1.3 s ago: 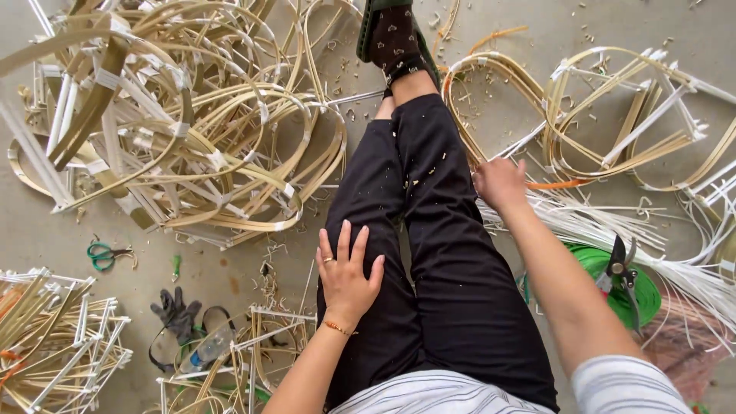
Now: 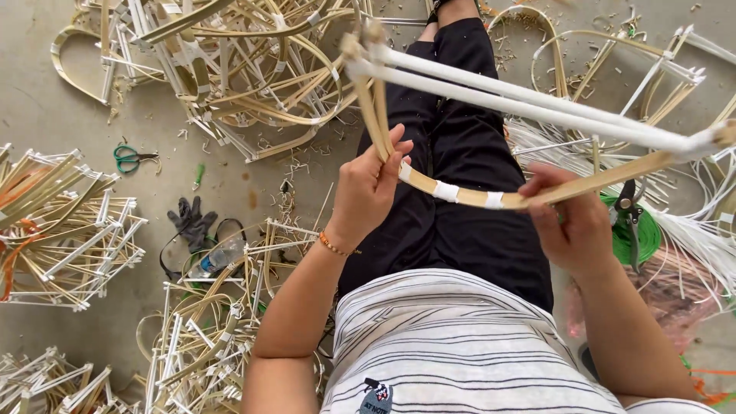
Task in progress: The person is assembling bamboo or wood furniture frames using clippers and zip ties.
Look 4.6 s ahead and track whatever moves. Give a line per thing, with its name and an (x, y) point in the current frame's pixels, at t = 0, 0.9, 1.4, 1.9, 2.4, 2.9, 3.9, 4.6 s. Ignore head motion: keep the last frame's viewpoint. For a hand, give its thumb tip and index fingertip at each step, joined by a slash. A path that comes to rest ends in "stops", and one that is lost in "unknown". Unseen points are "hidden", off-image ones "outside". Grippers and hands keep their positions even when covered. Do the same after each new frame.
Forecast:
U-shaped bamboo frame with white crossbars: (506, 144) (555, 178) (440, 185) (489, 176) (467, 219) (469, 242) (405, 244) (413, 278)
red-handled pruning shears: (627, 210) (627, 210) (627, 210) (627, 210) (627, 210) (627, 210) (612, 222) (506, 233)
left hand: (399, 153)/(400, 127) (437, 210)/(441, 167) (378, 139)/(385, 128) (374, 177)/(411, 148) (515, 146)/(529, 148) (499, 167)/(495, 185) (460, 174)/(471, 182) (458, 191)/(473, 184)
right hand: (523, 203)/(528, 180) (533, 197)/(525, 179) (492, 251)/(494, 224) (514, 200)/(510, 169) (488, 204)/(483, 195) (512, 142)/(549, 116) (598, 239)/(597, 234) (512, 285)/(509, 220)

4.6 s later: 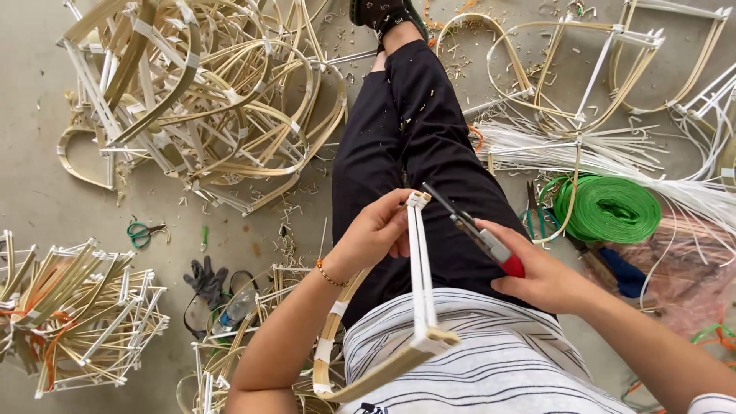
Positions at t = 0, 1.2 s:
U-shaped bamboo frame with white crossbars: (389, 301) (173, 135)
red-handled pruning shears: (477, 233) (582, 170)
left hand: (412, 207)/(427, 195) (266, 156)/(271, 140)
right hand: (493, 285)/(476, 220) (553, 209)/(570, 186)

